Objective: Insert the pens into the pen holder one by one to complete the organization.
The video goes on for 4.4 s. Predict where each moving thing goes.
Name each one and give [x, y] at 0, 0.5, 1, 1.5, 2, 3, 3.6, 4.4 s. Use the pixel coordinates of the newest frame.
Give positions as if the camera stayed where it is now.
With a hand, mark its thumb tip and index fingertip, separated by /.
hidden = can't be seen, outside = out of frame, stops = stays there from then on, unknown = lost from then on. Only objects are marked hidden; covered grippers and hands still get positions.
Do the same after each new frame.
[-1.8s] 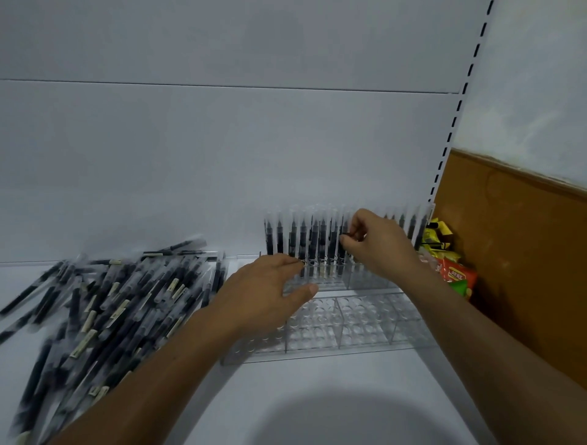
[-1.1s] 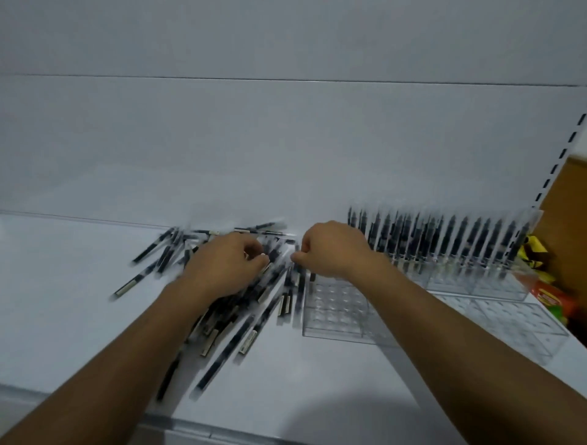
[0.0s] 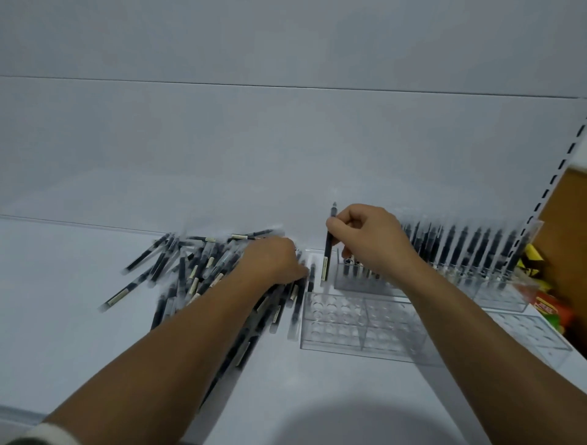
black gel pen: [329, 243] [366, 237] [437, 225] [458, 229] [444, 249] hidden hidden hidden
black gel pen: hidden hidden [361, 206] [414, 230] [421, 237] [478, 238] [466, 252] hidden
black gel pen: hidden hidden [366, 216] [421, 239] [425, 246] [424, 241] [428, 244] [506, 227]
left hand: [308, 264]/[289, 263] [307, 259]/[293, 269] [367, 204]/[366, 206] [422, 229]/[421, 225] [428, 236]/[422, 230] [429, 245]/[426, 240] [433, 250]/[435, 245] [441, 298]/[420, 263]
right hand: [330, 219]/[333, 231] [371, 218]/[371, 232] [445, 211]/[448, 218] [463, 214]/[468, 219] [440, 241]/[443, 244] [488, 219]/[483, 229] [462, 234]/[464, 244] [527, 210]/[518, 214]

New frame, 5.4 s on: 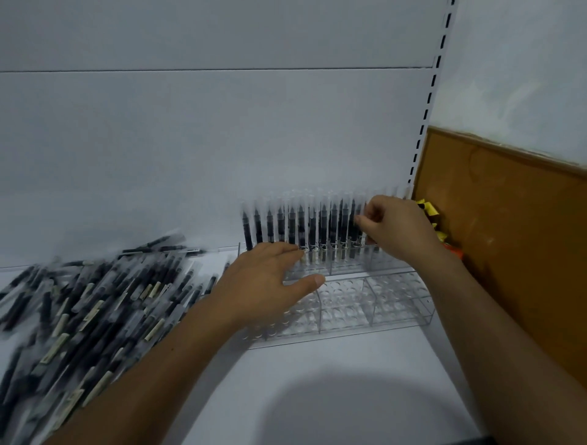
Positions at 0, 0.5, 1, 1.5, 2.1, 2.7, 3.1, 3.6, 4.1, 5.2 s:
black gel pen: hidden [218, 279] [205, 261] [191, 244] [285, 206] [376, 186] [374, 202] [370, 227] hidden hidden
black gel pen: hidden hidden hidden hidden [227, 205] [339, 195] [332, 204] [339, 210] [376, 197] [403, 190]
black gel pen: hidden hidden hidden hidden [217, 233] [331, 220] [325, 231] [328, 238] stops
left hand: [322, 276]/[307, 246] [188, 282]/[186, 277] [207, 300]/[190, 292] [195, 300]/[195, 291] [227, 208]/[222, 224] [339, 202]/[335, 208] [332, 213]/[334, 216] [337, 220]/[339, 222] stops
right hand: [353, 216]/[363, 222] [221, 257]/[237, 264] [207, 286]/[216, 286] [207, 258]/[216, 272] [285, 225]/[288, 224] [369, 193]/[367, 197] [366, 206]/[370, 204] [366, 218]/[373, 227] [377, 193]/[374, 191] [407, 179]/[415, 170]

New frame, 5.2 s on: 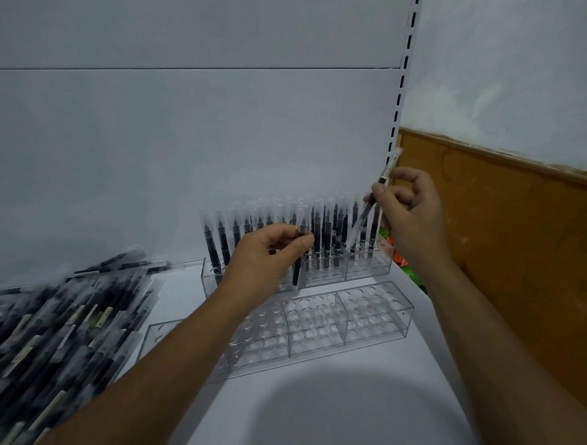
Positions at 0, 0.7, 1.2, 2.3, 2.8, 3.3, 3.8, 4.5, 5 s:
black gel pen: [375, 195] [371, 196] [353, 222] hidden hidden hidden hidden hidden hidden
black gel pen: [299, 254] [298, 255] [298, 256] [318, 254] [366, 212] [359, 238] hidden hidden hidden
left hand: [310, 234]/[313, 235] [310, 235]/[312, 237] [310, 236]/[312, 236] [317, 238]/[319, 233] [309, 291]/[300, 259] [308, 291]/[298, 255] [298, 282]/[290, 256] outside outside
right hand: [379, 184]/[387, 175] [364, 200]/[360, 198] [347, 229]/[348, 224] [316, 253]/[313, 249] [361, 215]/[365, 216] [354, 235]/[359, 236] [340, 232]/[352, 241] outside/[47, 426] outside

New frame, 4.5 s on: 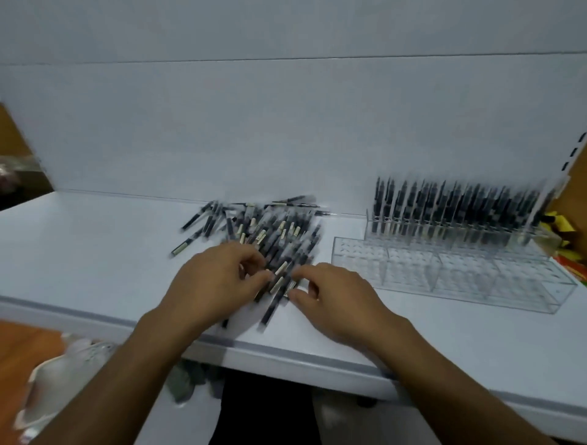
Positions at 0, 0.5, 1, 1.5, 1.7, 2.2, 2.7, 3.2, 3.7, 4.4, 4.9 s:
black gel pen: hidden [309, 279] [296, 268] [295, 270] [296, 270] [322, 245] [508, 184] [585, 173] [551, 198] hidden hidden
black gel pen: hidden hidden hidden hidden [217, 274] [244, 193] [452, 165] [509, 191] [506, 196] [515, 206] outside
black gel pen: hidden hidden hidden [211, 274] [210, 277] [239, 218] [443, 185] [495, 207] [491, 209] [495, 218] [492, 221]
left hand: [273, 269]/[265, 267] [254, 296]/[242, 279] [216, 256]/[202, 259] [217, 258]/[208, 262] [220, 260]/[210, 265] [241, 186]/[244, 193] [448, 160]/[450, 161] [504, 193]/[505, 190] [502, 195]/[501, 192] [509, 206]/[512, 202] [505, 206]/[504, 200]
right hand: [286, 286]/[287, 274] [302, 293]/[308, 297] [300, 288]/[300, 276] [299, 288]/[297, 269] [300, 287]/[296, 269] [323, 260]/[321, 249] [501, 194]/[505, 189] [570, 179]/[574, 180] [539, 205]/[547, 202] [515, 200]/[515, 189] outside

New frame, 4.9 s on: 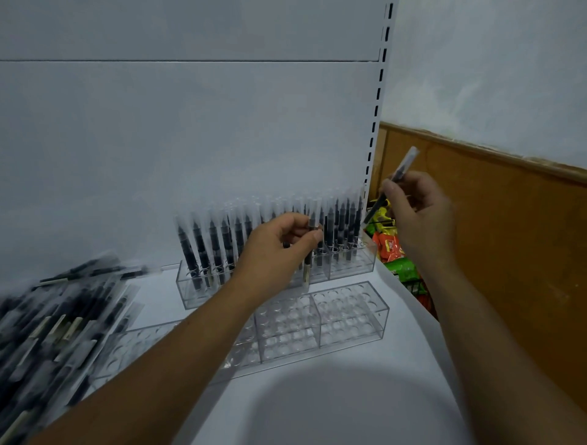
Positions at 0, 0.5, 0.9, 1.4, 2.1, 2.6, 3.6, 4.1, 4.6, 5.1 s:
black gel pen: [390, 186] [360, 223] [361, 230] hidden hidden hidden hidden hidden hidden hidden
black gel pen: [310, 250] [309, 251] [310, 250] [303, 230] [191, 231] [190, 259] hidden hidden hidden hidden
black gel pen: hidden hidden hidden hidden hidden hidden [89, 362] [87, 366] [93, 320] [45, 281]
left hand: [317, 231]/[316, 223] [318, 232]/[318, 228] [318, 229]/[318, 223] [310, 216]/[308, 209] [204, 280]/[186, 250] [199, 286]/[190, 259] [91, 266]/[91, 260] outside [65, 389]/[29, 403] [31, 410]/outside
right hand: [387, 181]/[385, 179] [356, 209]/[360, 206] [363, 212]/[369, 217] [304, 233]/[303, 232] [184, 223]/[194, 226] [180, 251]/[191, 252] [149, 287]/[169, 295] [95, 339]/[116, 329] [89, 285]/[119, 298] [58, 252]/[70, 266]

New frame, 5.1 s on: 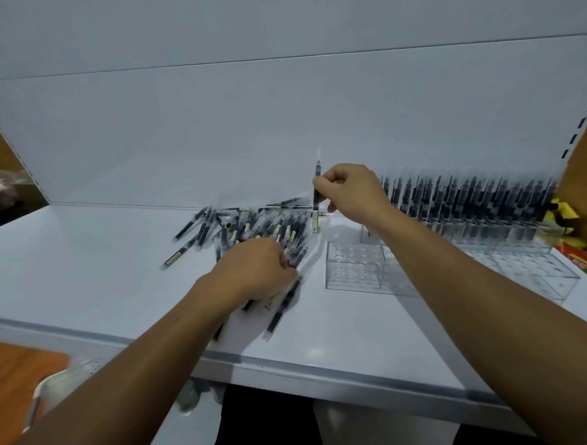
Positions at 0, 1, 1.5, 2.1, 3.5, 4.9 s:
black gel pen: [316, 193] [397, 192] [415, 176] [388, 199] hidden hidden
black gel pen: hidden [330, 207] [363, 178] [360, 173] [409, 184] hidden
black gel pen: hidden [337, 209] [371, 181] [378, 175] [379, 182] [435, 171]
left hand: [292, 266]/[274, 275] [338, 200]/[330, 216] [367, 177]/[375, 182] [367, 177]/[373, 178] [373, 179]/[384, 196] [383, 198]/[371, 200]
right hand: [317, 179]/[318, 190] [396, 178]/[395, 186] [414, 174]/[418, 176] [383, 192]/[391, 196] [411, 173]/[415, 183] [446, 150]/[445, 160]

